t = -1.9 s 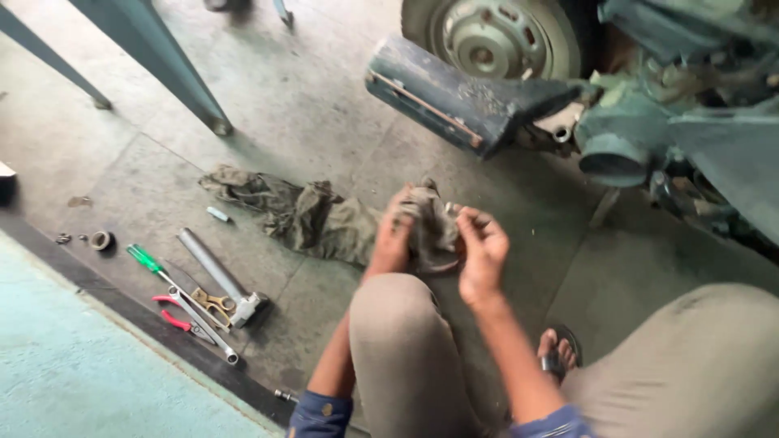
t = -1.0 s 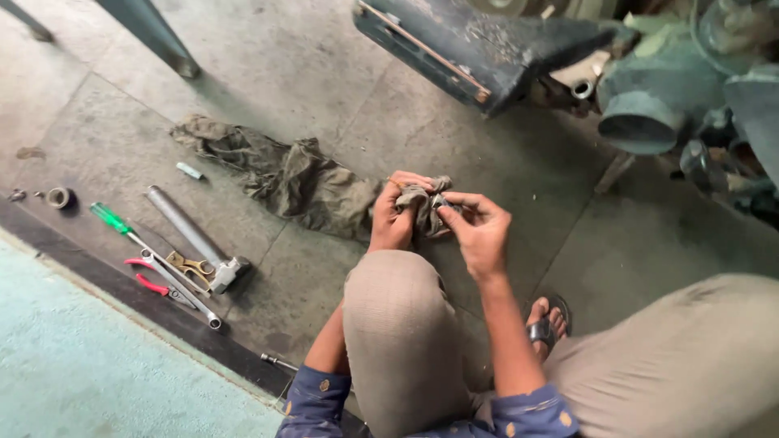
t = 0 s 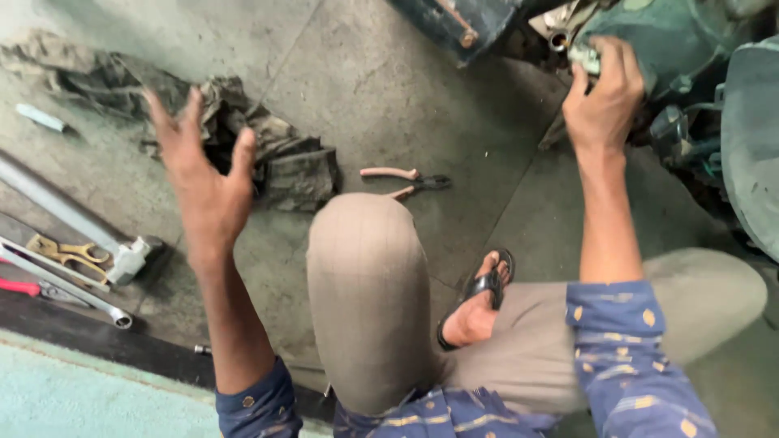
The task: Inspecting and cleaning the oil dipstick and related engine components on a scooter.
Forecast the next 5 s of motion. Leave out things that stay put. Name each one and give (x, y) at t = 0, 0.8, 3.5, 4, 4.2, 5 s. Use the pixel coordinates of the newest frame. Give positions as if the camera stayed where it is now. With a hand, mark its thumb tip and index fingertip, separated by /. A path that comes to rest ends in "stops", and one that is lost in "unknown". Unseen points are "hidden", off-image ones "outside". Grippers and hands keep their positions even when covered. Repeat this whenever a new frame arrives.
orange oil dipstick with white cap: (584, 56) (547, 46) hidden hidden hidden hidden
left hand: (244, 135)/(192, 97) (518, 117)/(513, 90) (468, 237)/(467, 216) (540, 173)/(555, 132) (584, 159)/(640, 96) (530, 113)/(542, 79)
right hand: (584, 65)/(595, 45) (551, 56)/(563, 48) (488, 52)/(488, 50) (486, 72)/(495, 73) (494, 67)/(496, 69) (523, 65)/(532, 65)

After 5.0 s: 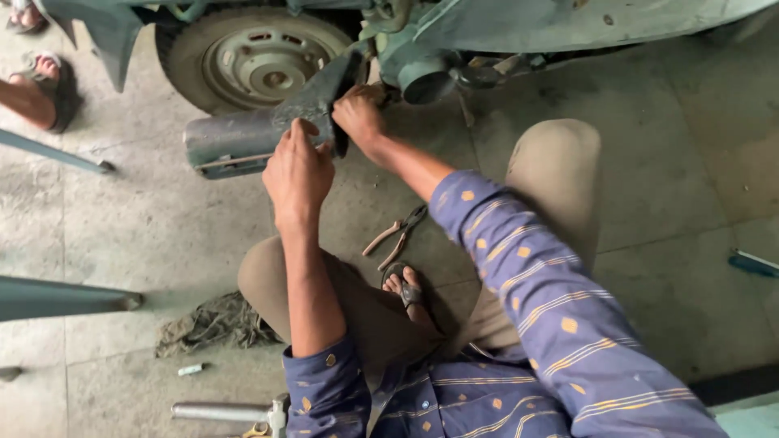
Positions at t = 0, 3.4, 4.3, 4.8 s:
left hand: (325, 147)/(308, 132) (363, 97)/(356, 109) (366, 79)/(345, 93) (365, 84)/(355, 85)
right hand: (356, 104)/(362, 98) (410, 176)/(411, 175) (390, 143)/(388, 159) (376, 84)/(377, 88)

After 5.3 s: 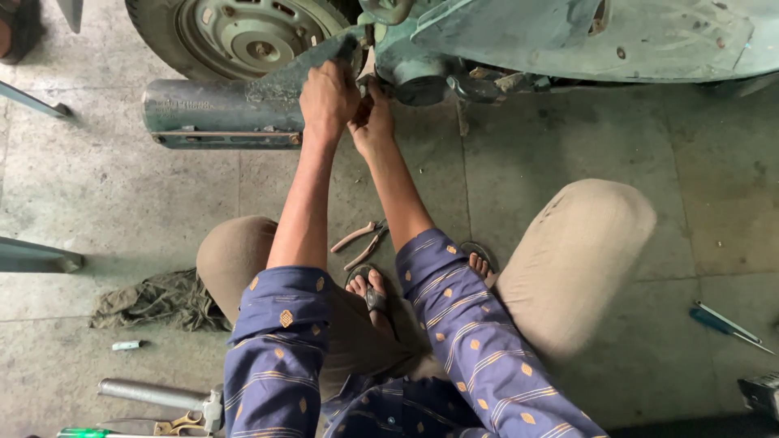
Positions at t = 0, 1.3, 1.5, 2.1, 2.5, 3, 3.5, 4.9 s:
left hand: (349, 76)/(344, 74) (363, 95)/(367, 61) (367, 87)/(351, 71) (370, 80)/(346, 81) (359, 91)/(353, 61) (359, 87)/(351, 87) (361, 81)/(344, 80) (371, 76)/(350, 81)
right hand: (375, 80)/(370, 92) (369, 80)/(367, 87) (375, 75)/(373, 89) (378, 76)/(372, 88) (367, 78)/(368, 86) (377, 89)/(375, 96) (383, 90)/(376, 100) (378, 100)/(378, 86)

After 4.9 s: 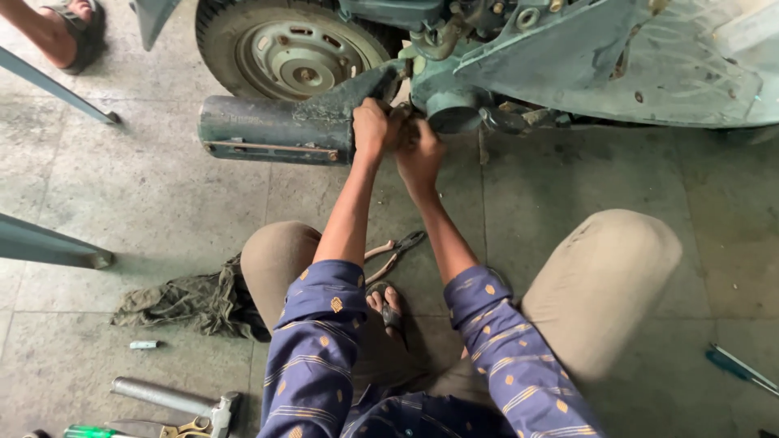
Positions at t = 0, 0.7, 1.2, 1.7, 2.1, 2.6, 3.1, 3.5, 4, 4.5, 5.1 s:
orange oil dipstick with white cap: (400, 113) (391, 121) (386, 121) (382, 140) (487, 196) (543, 259) (527, 261) (531, 256) (522, 257) (506, 227) (416, 118)
left hand: (402, 108)/(382, 111) (380, 120)/(373, 109) (376, 122)/(374, 116) (374, 107)/(371, 107) (407, 170)/(397, 177) (464, 210)/(456, 211) (470, 214)/(462, 214) (470, 218)/(462, 217) (471, 221)/(464, 219) (387, 204)/(378, 199) (312, 205)/(300, 211)
right hand: (408, 130)/(409, 118) (389, 128)/(385, 119) (401, 124)/(389, 126) (387, 138)/(381, 138) (487, 224)/(495, 206) (558, 281)/(559, 256) (542, 283)/(550, 253) (542, 278)/(554, 251) (530, 279)/(544, 250) (515, 246)/(542, 234) (428, 123)/(423, 101)

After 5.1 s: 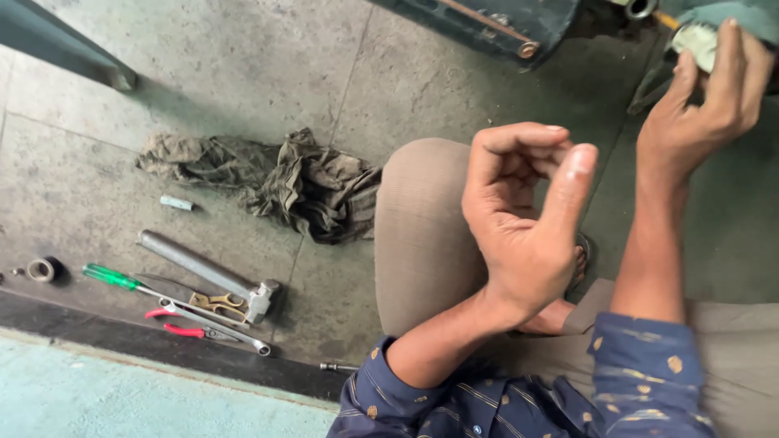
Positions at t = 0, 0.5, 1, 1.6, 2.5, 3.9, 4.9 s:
orange oil dipstick with white cap: (689, 38) (649, 5) (637, 6) outside (769, 271) (708, 37) outside
left hand: (586, 158)/(557, 159) (582, 146)/(554, 150) (588, 156)/(565, 144) (682, 178)/(654, 162) (718, 216)/(692, 201) (686, 176)/(656, 165) (736, 219)/(705, 191)
right hand: (698, 52)/(734, 15) (650, 29)/outside (631, 13)/outside outside outside (696, 57)/(711, 27) outside

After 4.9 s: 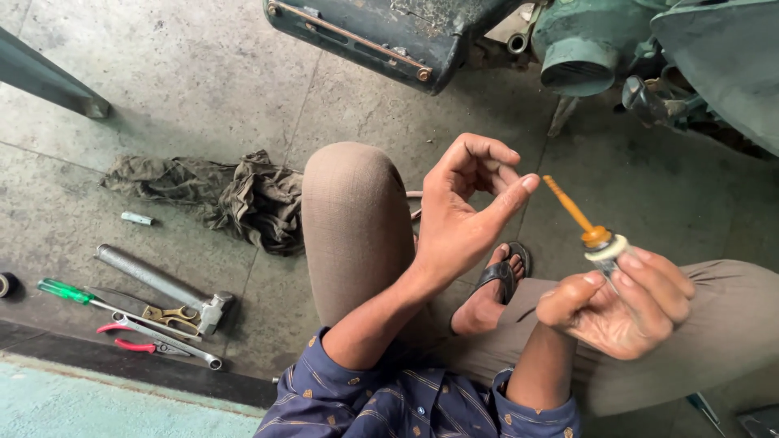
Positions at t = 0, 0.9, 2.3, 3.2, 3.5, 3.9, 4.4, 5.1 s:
orange oil dipstick with white cap: (596, 237) (592, 249) (610, 192) (585, 158) (601, 165) (624, 165) (628, 175) (663, 248)
left hand: (533, 182)/(512, 164) (535, 186)/(513, 168) (535, 187)/(512, 177) (209, 175)/(192, 160) (524, 166)/(556, 161) (527, 99)/(541, 93) (533, 108)/(545, 104) (586, 158)/(572, 129)
right hand: (601, 270)/(622, 279) (596, 279)/(612, 288) (606, 231)/(640, 213) (583, 193)/(592, 174) (600, 199)/(616, 176) (613, 206)/(632, 182) (618, 214)/(644, 187) (658, 276)/(704, 295)

